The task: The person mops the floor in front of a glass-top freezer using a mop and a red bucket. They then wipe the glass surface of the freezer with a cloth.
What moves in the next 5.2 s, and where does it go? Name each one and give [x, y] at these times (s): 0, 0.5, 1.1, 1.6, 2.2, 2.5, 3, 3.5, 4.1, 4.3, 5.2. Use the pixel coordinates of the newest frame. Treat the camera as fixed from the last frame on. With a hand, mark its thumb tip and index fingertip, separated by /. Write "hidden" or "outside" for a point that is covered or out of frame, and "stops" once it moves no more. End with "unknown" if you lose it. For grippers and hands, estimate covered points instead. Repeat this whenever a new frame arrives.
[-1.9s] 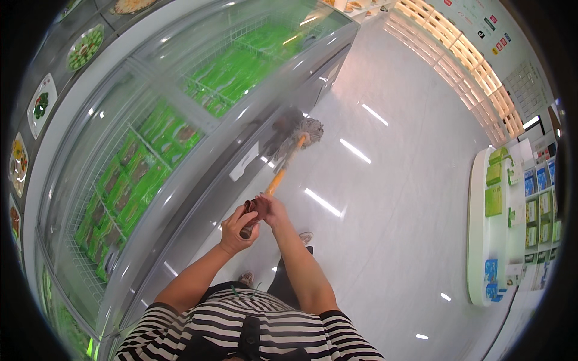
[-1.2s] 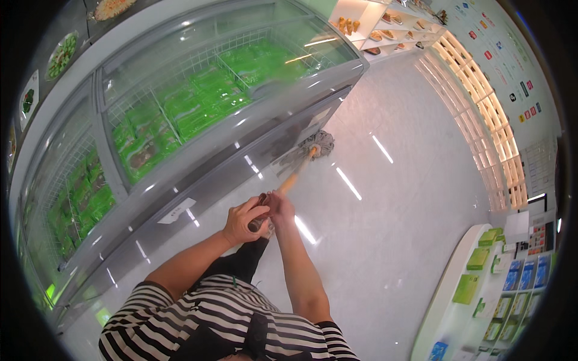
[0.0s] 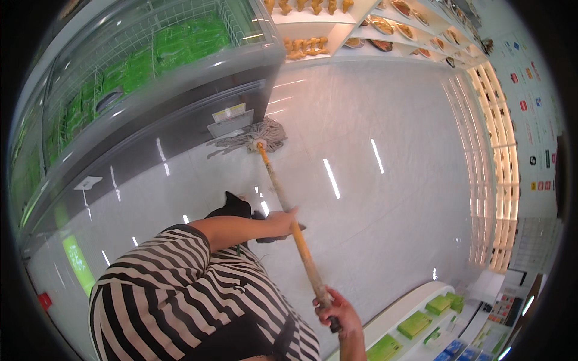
string mop with orange handle: [275, 185] [331, 164] [336, 107] [343, 113] [326, 95] [328, 101] [373, 132] [350, 117] [356, 91] [368, 91] [344, 67]
brown cloth: [269, 231] [329, 212] [323, 134] [343, 153] [319, 127] [318, 131] [383, 163] [347, 147] [351, 121] [360, 117] [351, 93]
left hand: [289, 228]/[299, 210] [352, 211]/[349, 211] [345, 129]/[343, 129] [370, 140]/[365, 146] [341, 121]/[340, 119] [344, 127]/[342, 123] [402, 155]/[401, 154] [374, 144]/[373, 143] [371, 121]/[371, 119] [382, 120]/[382, 118] [368, 76]/[367, 74]
right hand: [322, 312]/[321, 287] [401, 277]/[401, 265] [406, 170]/[401, 155] [430, 176]/[426, 163] [404, 148]/[398, 140] [405, 159]/[399, 151] [463, 177]/[458, 172] [435, 169]/[430, 165] [421, 147]/[418, 146] [424, 148]/[423, 148] [435, 69]/[434, 67]

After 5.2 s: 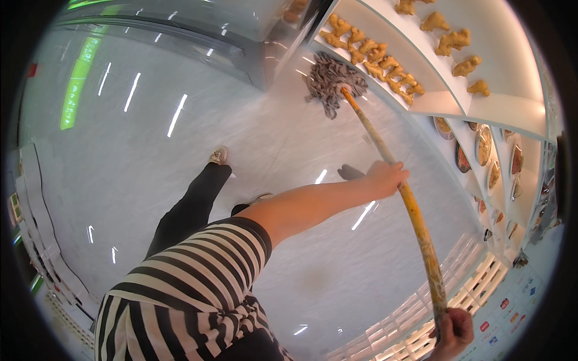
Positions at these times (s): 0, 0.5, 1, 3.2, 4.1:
string mop with orange handle: [377, 140] [340, 154] [360, 197] [233, 160] [71, 85]
brown cloth: [352, 173] [313, 182] [328, 242] [260, 205] [78, 183]
left hand: [395, 182]/[398, 179] [365, 181]/[366, 175] [359, 253]/[364, 251] [307, 213]/[307, 209] [75, 174]/[71, 173]
right hand: [449, 313]/[454, 307] [444, 319]/[449, 315] outside/[368, 357] [385, 339]/[384, 329] [98, 60]/[102, 59]

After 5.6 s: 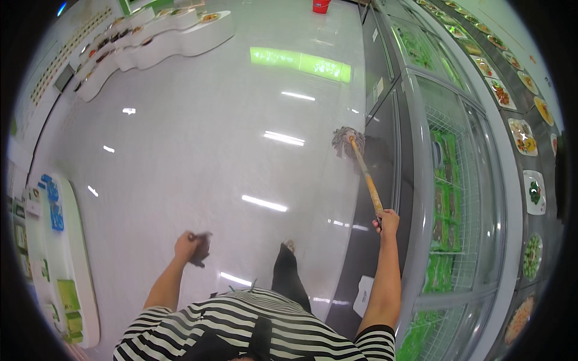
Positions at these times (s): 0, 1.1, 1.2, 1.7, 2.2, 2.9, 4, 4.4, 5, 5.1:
string mop with orange handle: [363, 167] [363, 51] [365, 46] [361, 27] [361, 17] [359, 5] [348, 0] [345, 13] [350, 14] [351, 16]
brown cloth: [200, 249] [261, 80] [263, 79] [264, 67] [298, 22] [300, 20] [306, 4] stops
left hand: [200, 242]/[193, 238] [261, 77]/[255, 77] [262, 75]/[256, 76] [266, 64]/[260, 66] [299, 21]/[295, 21] [300, 18]/[296, 20] [307, 3]/[304, 3] stops
right hand: [377, 214]/[381, 211] [377, 69]/[378, 69] [376, 62]/[377, 62] [372, 38]/[373, 38] [373, 22]/[373, 23] [371, 7]/[371, 8] [351, 1]/[353, 4] [347, 8]/[350, 11] [356, 11]/[358, 13] [356, 15]/[358, 17]

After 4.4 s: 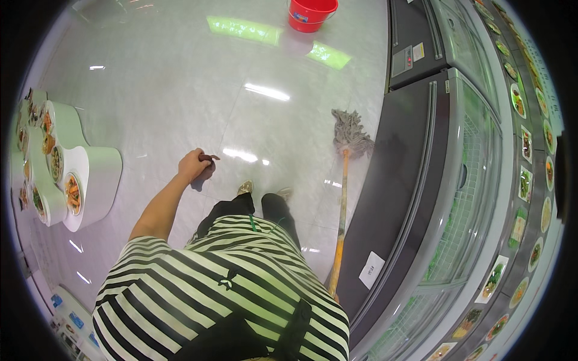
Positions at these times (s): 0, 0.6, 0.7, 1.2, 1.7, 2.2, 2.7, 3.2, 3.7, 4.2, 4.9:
string mop with orange handle: [343, 206] [359, 185] [362, 177] [382, 116] [387, 68] [392, 34] [393, 9] outside outside outside outside
brown cloth: [204, 171] [209, 173] [214, 164] [216, 146] [277, 47] [292, 34] outside outside outside outside outside
left hand: [208, 162]/[203, 156] [216, 164]/[209, 159] [221, 155]/[213, 150] [223, 135]/[213, 133] [282, 42]/[273, 39] [295, 28]/[286, 28] outside outside outside outside outside
right hand: [323, 305]/[334, 291] [349, 290]/[358, 276] [350, 276]/[359, 261] [378, 184]/[384, 175] [393, 113]/[398, 108] [402, 58]/[405, 57] [406, 21]/[408, 22] [411, 6]/[412, 6] outside outside outside

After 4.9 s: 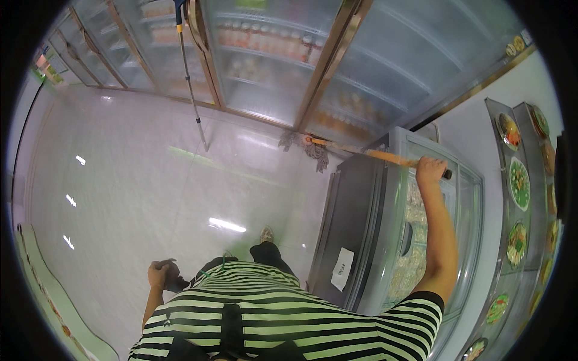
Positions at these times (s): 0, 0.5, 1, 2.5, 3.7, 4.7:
string mop with orange handle: [352, 150] [364, 135] [338, 105] [335, 116] stops
brown cloth: [172, 277] [176, 279] [177, 286] [204, 206] [248, 266] [308, 266]
dark green cloth: hidden hidden hidden hidden [231, 317] outside
left hand: [168, 266]/[162, 263] [169, 270]/[164, 270] [169, 280]/[164, 281] [199, 202]/[195, 196] [253, 256]/[259, 251] [313, 260]/[313, 254]
right hand: [424, 167]/[426, 164] [455, 103]/[453, 100] [363, 37]/[364, 34] [268, 231]/[267, 227] [234, 334]/[238, 321] outside

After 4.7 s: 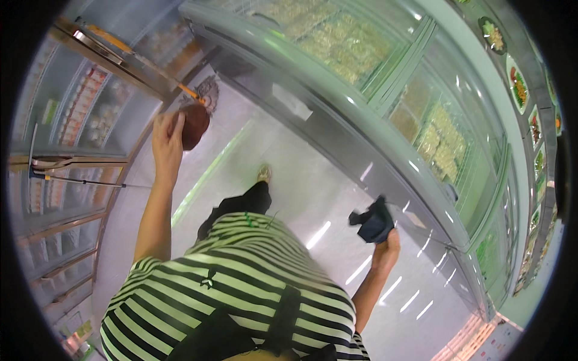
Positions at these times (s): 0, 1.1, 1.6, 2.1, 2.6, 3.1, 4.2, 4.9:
brown cloth: [192, 125] [273, 51] [313, 31] [323, 25] [278, 14] [204, 27] [174, 46] [248, 24]
dark green cloth: [373, 221] [357, 109] [392, 144] [405, 141] [339, 73] [300, 63] [227, 19] [321, 30]
left hand: [182, 118]/[182, 116] [254, 29]/[255, 31] [307, 13]/[307, 19] [319, 14]/[319, 14] [268, 3]/[268, 4] [190, 21]/[192, 23] [165, 45]/[168, 46] [263, 33]/[257, 23]
right hand: [395, 231]/[388, 221] [333, 116]/[334, 98] [385, 160]/[400, 148] [392, 143]/[403, 141] [322, 95]/[339, 75] [309, 84]/[300, 67] [232, 33]/[231, 22] [324, 46]/[321, 32]

